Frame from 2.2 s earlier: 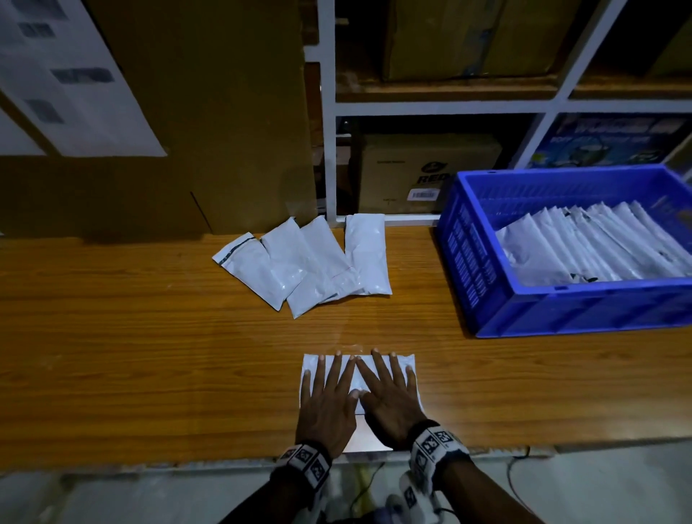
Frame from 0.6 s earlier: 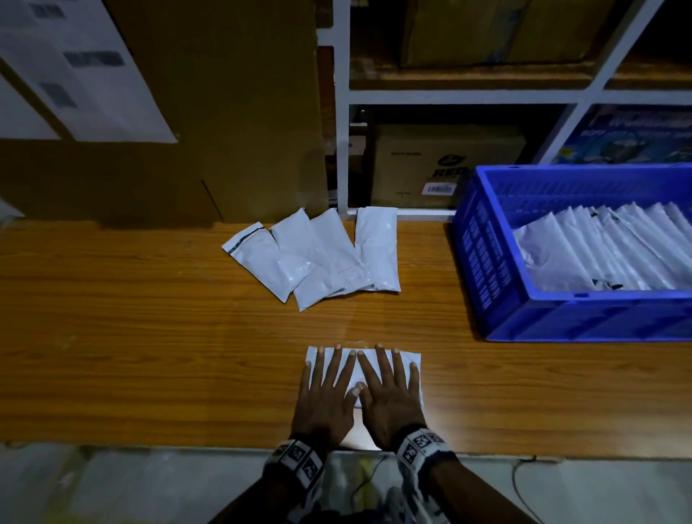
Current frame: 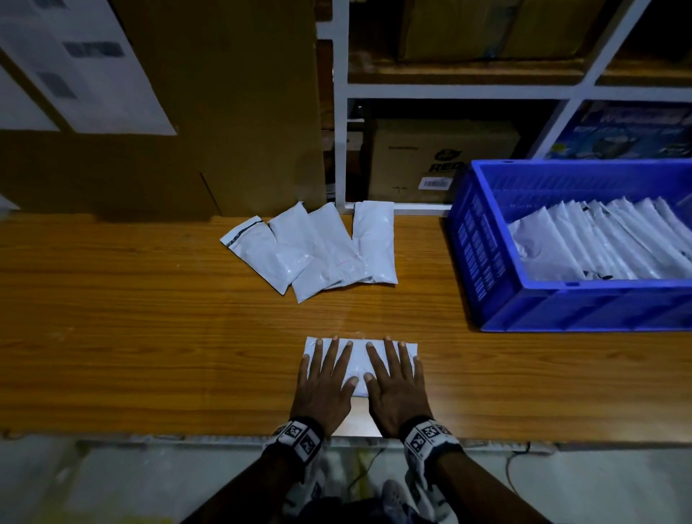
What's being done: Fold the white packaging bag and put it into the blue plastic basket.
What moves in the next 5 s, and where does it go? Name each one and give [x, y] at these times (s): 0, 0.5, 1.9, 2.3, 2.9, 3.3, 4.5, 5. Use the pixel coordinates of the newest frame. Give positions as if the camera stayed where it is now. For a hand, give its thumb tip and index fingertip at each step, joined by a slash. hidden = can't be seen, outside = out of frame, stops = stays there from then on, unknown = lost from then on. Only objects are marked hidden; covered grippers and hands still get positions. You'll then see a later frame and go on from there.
white packaging bag: [360, 366] [358, 365] [360, 365] [359, 366] [358, 366] [359, 365] [359, 338] [362, 374]
left hand: [351, 374]/[346, 340] [356, 378]/[354, 347] [355, 375]/[353, 342] [354, 371]/[355, 340] [348, 382]/[351, 346] [351, 379]/[349, 345] [346, 351]/[345, 318] [352, 405]/[352, 386]
right hand: [371, 375]/[372, 343] [366, 368]/[370, 337] [368, 373]/[366, 343] [368, 370]/[364, 339] [365, 371]/[363, 341] [366, 373]/[364, 342] [382, 345]/[380, 330] [369, 400]/[371, 349]

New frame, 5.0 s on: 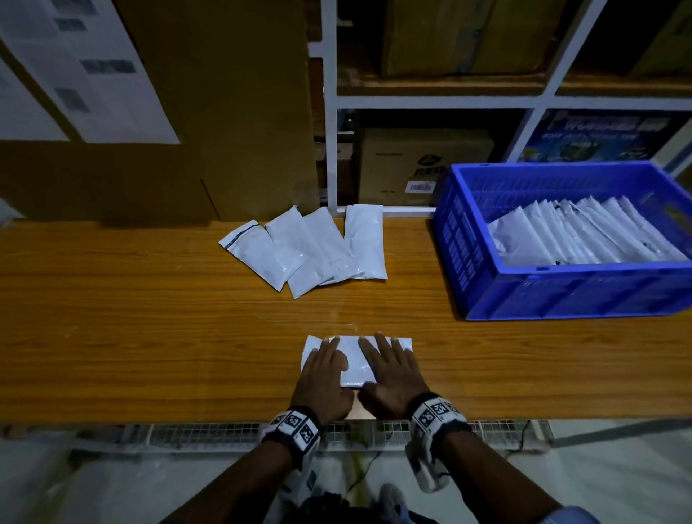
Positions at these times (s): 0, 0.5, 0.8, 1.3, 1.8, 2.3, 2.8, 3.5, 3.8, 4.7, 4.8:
left hand: [347, 390]/[346, 372] [356, 364]/[352, 330] [353, 367]/[348, 342] [353, 373]/[348, 342] [352, 367]/[349, 338] [342, 376]/[341, 336] [356, 369]/[351, 341] [351, 370]/[347, 341] [350, 376]/[347, 344] [352, 386]/[347, 348] [351, 378]/[348, 343]
right hand: [363, 384]/[364, 337] [362, 363]/[360, 338] [366, 367]/[361, 336] [365, 371]/[367, 341] [364, 373]/[365, 342] [349, 364]/[353, 337] [365, 357]/[364, 332] [367, 366]/[369, 337] [370, 368]/[371, 337] [367, 376]/[368, 342] [367, 384]/[369, 339]

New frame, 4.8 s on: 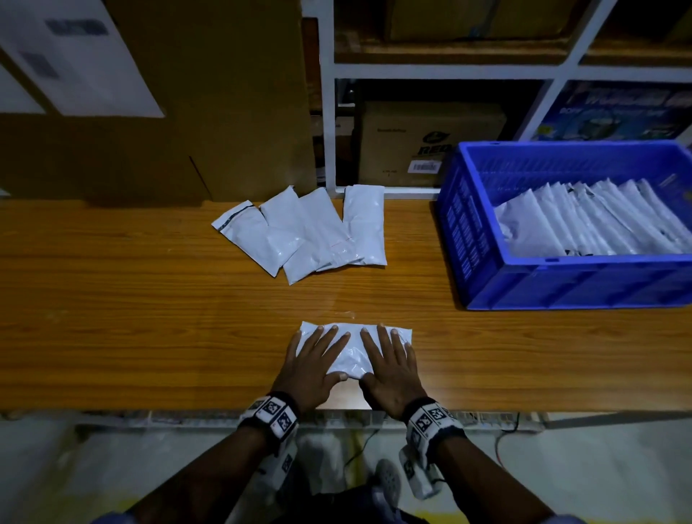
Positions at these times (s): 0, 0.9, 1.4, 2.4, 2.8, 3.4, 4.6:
white packaging bag: [355, 349] [356, 271] [496, 166] [521, 230] [527, 246] [536, 239] [517, 227]
left hand: [346, 369]/[344, 333] [330, 284]/[352, 243] [465, 172]/[509, 134] unknown
right hand: [363, 375]/[365, 329] [383, 287]/[361, 244] [528, 202]/[521, 144] unknown

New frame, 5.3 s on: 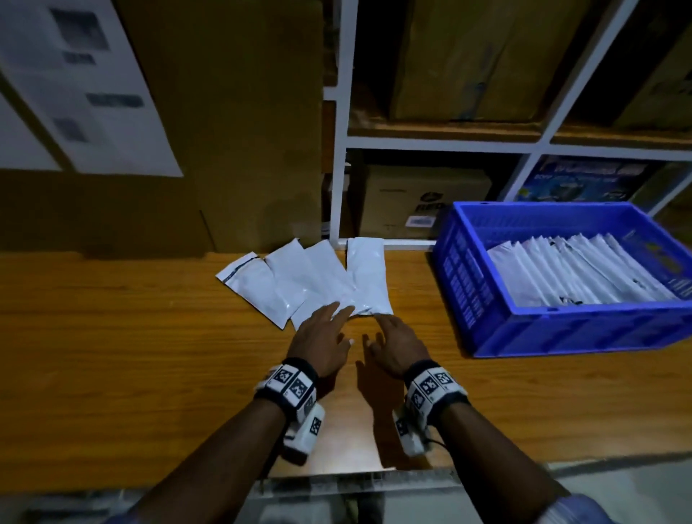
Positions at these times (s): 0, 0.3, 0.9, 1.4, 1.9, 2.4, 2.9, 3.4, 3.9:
white packaging bag: [368, 276] [368, 276] [374, 265] [396, 287] [381, 381] [377, 407] [378, 401] stops
left hand: [351, 339]/[351, 304] [358, 299]/[358, 273] [367, 287]/[369, 264] [373, 302]/[400, 261] [363, 388]/[382, 355] [370, 428]/[369, 385] [367, 412]/[361, 379] [367, 414]/[362, 380] [372, 409]/[365, 375]
right hand: [368, 343]/[376, 314] [372, 299]/[387, 291] [369, 289]/[383, 290] [414, 312]/[417, 298] [398, 423]/[391, 374] [383, 415]/[382, 381] [383, 413]/[382, 379] stops

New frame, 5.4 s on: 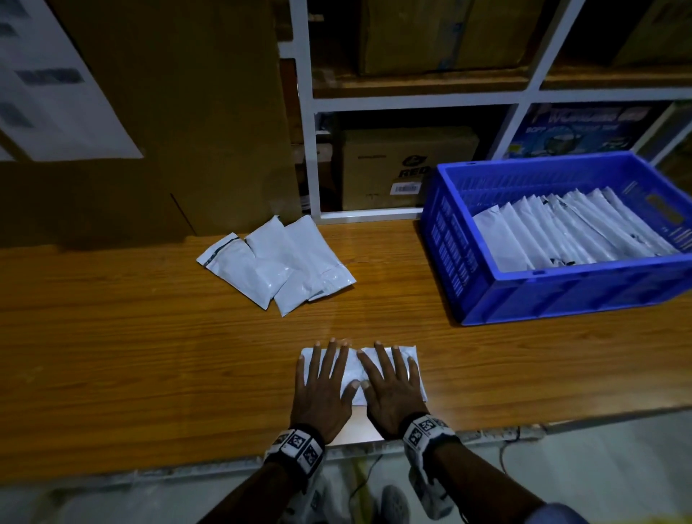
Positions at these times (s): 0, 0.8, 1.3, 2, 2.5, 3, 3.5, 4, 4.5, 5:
white packaging bag: [360, 375] [359, 375] [360, 375] [358, 343] [364, 372] stops
left hand: [354, 378]/[346, 348] [352, 387]/[346, 352] [349, 389]/[343, 354] [331, 354]/[340, 337] [358, 385]/[351, 348] [352, 378]/[351, 345] [356, 376]/[347, 345] [355, 378]/[350, 348] [356, 383]/[354, 349] [361, 388]/[359, 360]
right hand: [367, 383]/[363, 351] [367, 381]/[362, 350] [372, 390]/[364, 340] [382, 349]/[378, 332] [366, 384]/[367, 352] [366, 378]/[364, 348] [368, 375]/[363, 347] [370, 374]/[368, 343] [365, 382]/[372, 351] [374, 374]/[370, 343]

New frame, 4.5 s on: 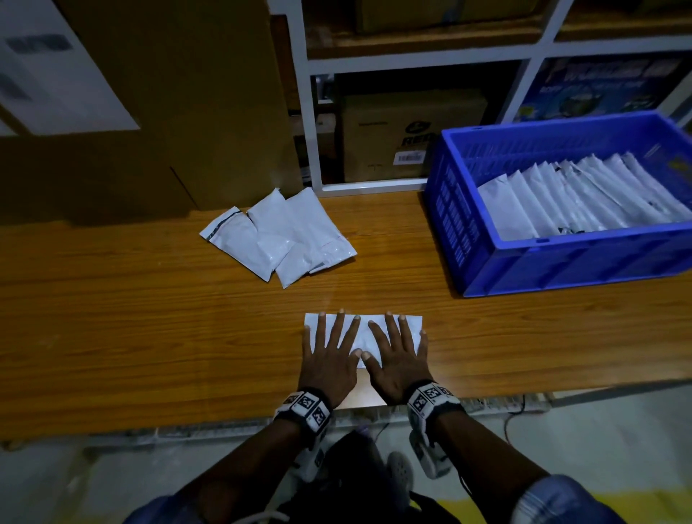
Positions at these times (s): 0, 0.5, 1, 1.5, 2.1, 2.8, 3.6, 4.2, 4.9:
white packaging bag: [363, 340] [365, 342] [363, 341] [363, 340] [364, 339] [363, 338] [364, 333] [349, 301] [468, 158]
left hand: [356, 352]/[355, 319] [362, 356]/[361, 331] [356, 348]/[351, 316] [352, 350]/[348, 324] [358, 353]/[353, 321] [359, 355]/[353, 321] [356, 347]/[356, 316] [323, 321]/[334, 282] [425, 175]/[460, 137]
right hand: [365, 351]/[373, 321] [373, 343]/[370, 313] [374, 349]/[372, 323] [367, 350]/[364, 321] [370, 349]/[364, 320] [373, 348]/[368, 322] [360, 351]/[362, 318] [376, 311]/[349, 280] [488, 188]/[482, 139]

